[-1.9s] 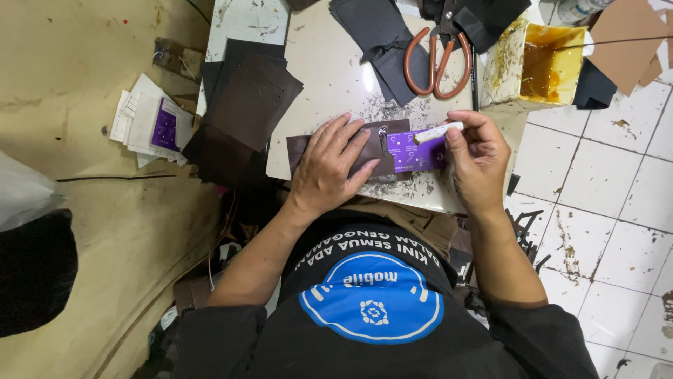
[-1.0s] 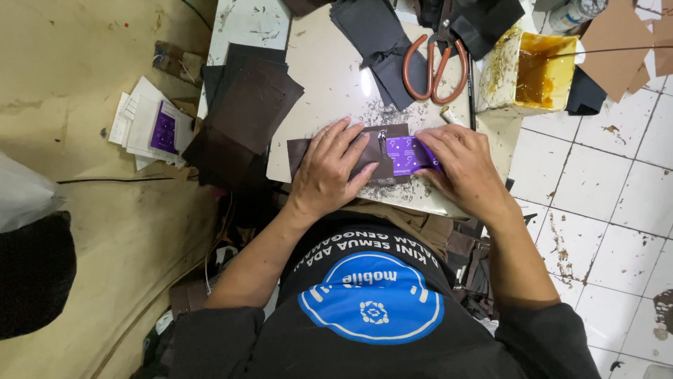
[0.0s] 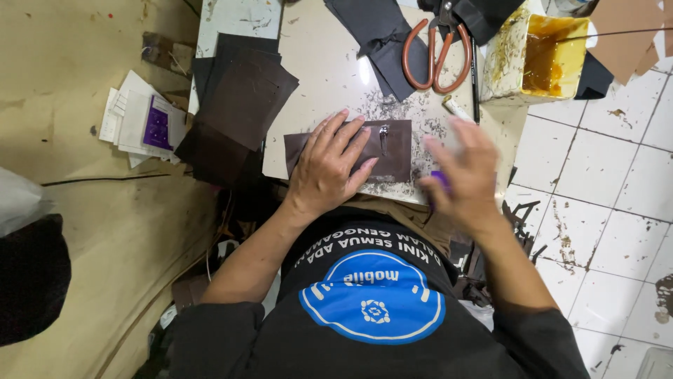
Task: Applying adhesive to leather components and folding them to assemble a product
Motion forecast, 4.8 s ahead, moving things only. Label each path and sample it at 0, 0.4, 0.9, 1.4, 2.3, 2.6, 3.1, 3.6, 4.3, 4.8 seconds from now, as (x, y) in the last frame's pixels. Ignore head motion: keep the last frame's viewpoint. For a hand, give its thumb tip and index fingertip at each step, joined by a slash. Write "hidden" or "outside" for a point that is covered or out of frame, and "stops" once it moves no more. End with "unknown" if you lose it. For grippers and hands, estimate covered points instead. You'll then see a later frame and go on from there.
right hand: (422, 176)/(425, 137) (387, 184)/(389, 130) (383, 181)/(386, 130) (418, 176)/(434, 116) (507, 168)/(517, 151) (411, 187)/(416, 139) (385, 197)/(389, 142) (386, 176)/(396, 121) (376, 180)/(379, 129) (378, 199)/(376, 152)

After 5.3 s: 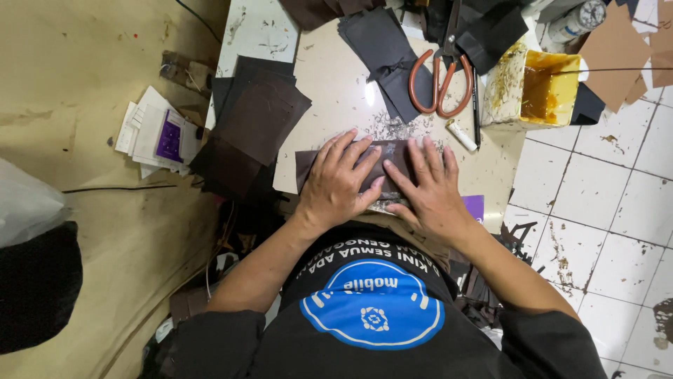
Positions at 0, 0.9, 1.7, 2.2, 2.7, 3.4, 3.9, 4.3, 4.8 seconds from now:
right hand: (382, 208)/(382, 164) (401, 191)/(413, 138) (498, 179)/(519, 163) (391, 202)/(391, 156) (392, 199)/(399, 149) (396, 199)/(402, 149) (390, 193)/(392, 148) (397, 185)/(412, 136) (398, 205)/(414, 153)

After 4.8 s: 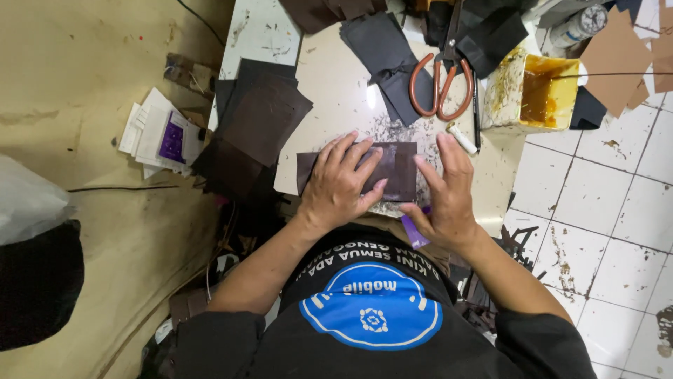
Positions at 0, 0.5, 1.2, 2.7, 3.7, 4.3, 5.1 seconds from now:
purple Roove card: (417, 228) (417, 228) (417, 228) hidden (534, 218) (447, 181) (439, 196)
left hand: (384, 182)/(381, 151) (384, 183)/(381, 151) (384, 183)/(382, 152) (379, 178)/(374, 144) (387, 171)/(386, 171) (390, 181)/(390, 185) (388, 176)/(394, 174)
right hand: (398, 207)/(415, 156) (391, 209)/(394, 164) (386, 202)/(388, 161) (456, 204)/(459, 195) (522, 223)/(553, 211) (431, 189)/(461, 163) (425, 203)/(436, 170)

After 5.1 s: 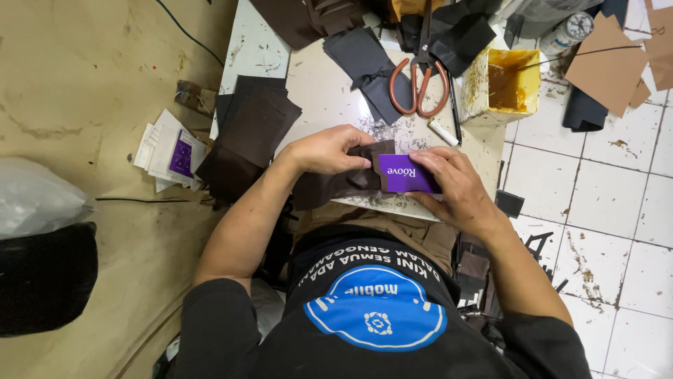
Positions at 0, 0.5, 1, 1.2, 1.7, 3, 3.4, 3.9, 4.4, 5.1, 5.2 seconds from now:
purple Roove card: (409, 174) (408, 175) (404, 173) (404, 174) (404, 168) (400, 166) (402, 168) (398, 171) stops
left hand: (371, 168)/(377, 166) (367, 166)/(375, 168) (362, 177)/(377, 156) (361, 177)/(377, 151) (356, 175)/(380, 137) (376, 199)/(378, 134) (380, 199)/(377, 131) (379, 199)/(379, 133) (376, 217)/(377, 127) (380, 144)/(385, 134) (378, 138)/(384, 131)
right hand: (407, 190)/(411, 156) (412, 196)/(414, 151) (402, 194)/(407, 147) (403, 196)/(407, 148) (401, 187)/(405, 141) (397, 183)/(398, 141) (401, 188)/(405, 139) (398, 190)/(396, 144) (396, 188)/(394, 142) (400, 192)/(403, 148) (399, 190)/(402, 145)

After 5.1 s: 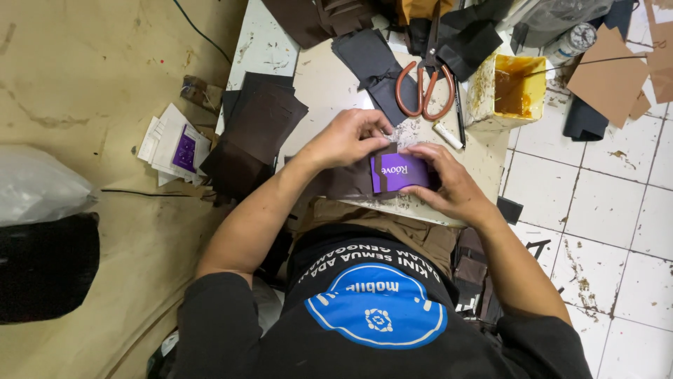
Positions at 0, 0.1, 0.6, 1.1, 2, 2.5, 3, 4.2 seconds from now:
dark brown rectangular leather panel: (342, 177) (343, 177) (341, 169) (343, 163) (344, 159) (342, 159) (338, 160) (335, 162)
white glue applicator stick: (447, 136) (447, 136) (450, 132) (444, 131) (515, 82) (539, 88) (402, 128) (380, 126)
left hand: (385, 146)/(391, 136) (384, 139)/(390, 132) (375, 200)/(366, 136) (373, 194)/(371, 131) (377, 191)/(371, 133) (379, 188)/(369, 132) (374, 189)/(365, 131) (373, 189)/(364, 133)
right hand: (404, 193)/(409, 150) (403, 191)/(408, 147) (446, 153)/(452, 128) (448, 144)/(448, 132) (516, 80)/(519, 71) (546, 83)/(544, 69) (406, 127)/(398, 112) (381, 127)/(377, 111)

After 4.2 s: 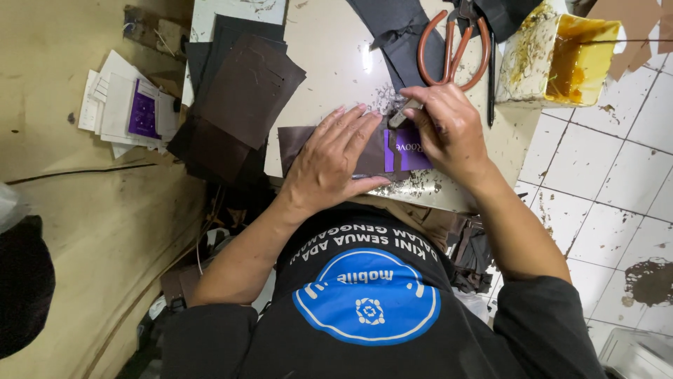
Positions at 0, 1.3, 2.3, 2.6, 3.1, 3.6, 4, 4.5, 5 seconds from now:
white glue applicator stick: (405, 113) (408, 150) (416, 137) (409, 152) (416, 163) (414, 167) (417, 172) (412, 174) (583, 160)
left hand: (386, 183)/(381, 118) (386, 182)/(382, 117) (388, 185)/(381, 120) (387, 183)/(380, 117) (387, 183)/(383, 118) (390, 183)/(384, 118) (390, 184)/(384, 118) (390, 188)/(384, 117) (373, 158)/(379, 101)
right hand: (404, 110)/(400, 90) (406, 146)/(401, 138) (416, 135)/(409, 123) (412, 147)/(402, 138) (416, 161)/(411, 151) (418, 166)/(413, 152) (423, 170)/(414, 160) (414, 171)/(407, 159) (595, 157)/(604, 146)

